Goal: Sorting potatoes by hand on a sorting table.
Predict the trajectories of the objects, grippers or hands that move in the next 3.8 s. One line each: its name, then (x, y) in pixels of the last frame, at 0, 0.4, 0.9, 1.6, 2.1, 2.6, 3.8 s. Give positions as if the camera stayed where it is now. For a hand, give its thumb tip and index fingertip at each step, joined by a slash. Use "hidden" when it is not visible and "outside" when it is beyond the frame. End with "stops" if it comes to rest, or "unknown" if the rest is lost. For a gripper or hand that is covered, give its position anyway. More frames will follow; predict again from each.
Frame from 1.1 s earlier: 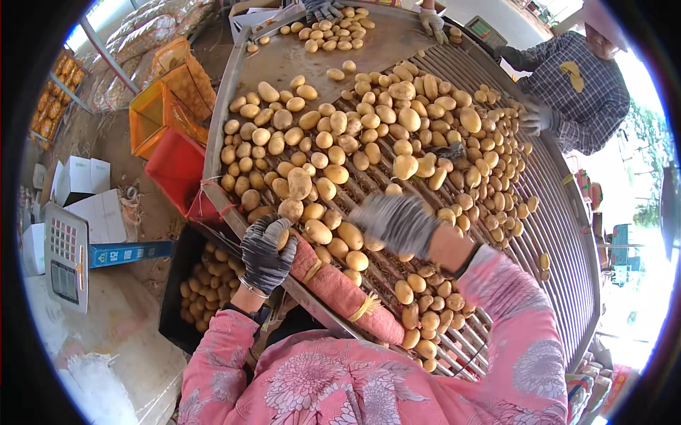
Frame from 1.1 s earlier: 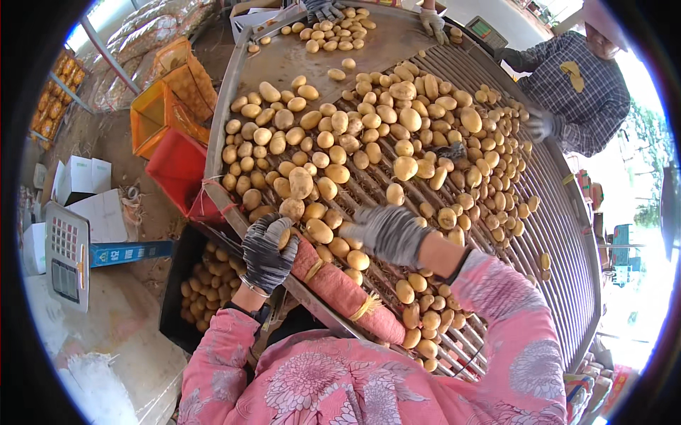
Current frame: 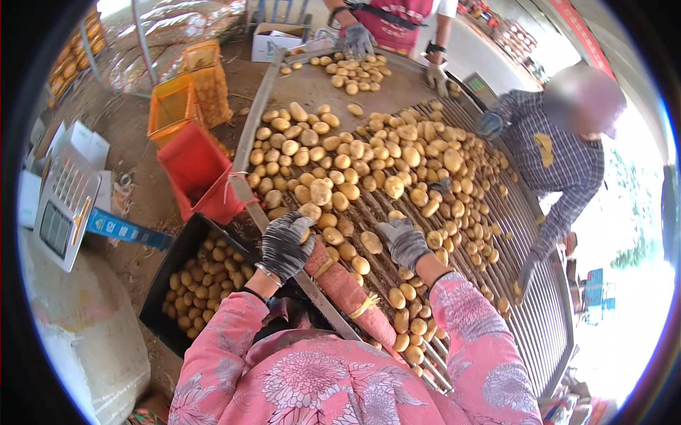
small yellow potato: (303, 235) (300, 235) (290, 229) (279, 225) (286, 224) (294, 232) hidden
red fabric roll tied with yellow twine: (345, 291) (345, 291) (345, 291) (345, 291) (345, 291) (368, 305) (362, 300)
left hand: (311, 238)/(310, 221) (306, 237)/(306, 219) (296, 230)/(296, 217) (290, 226)/(288, 212) (293, 225)/(291, 211) (289, 213)/(294, 211) (222, 270)/(219, 252)
right hand: (392, 237)/(381, 224) (441, 245)/(441, 228) (422, 343)/(435, 311) (425, 345)/(422, 325) (415, 313)/(410, 295) (452, 300)/(441, 292) (405, 322)/(406, 299)

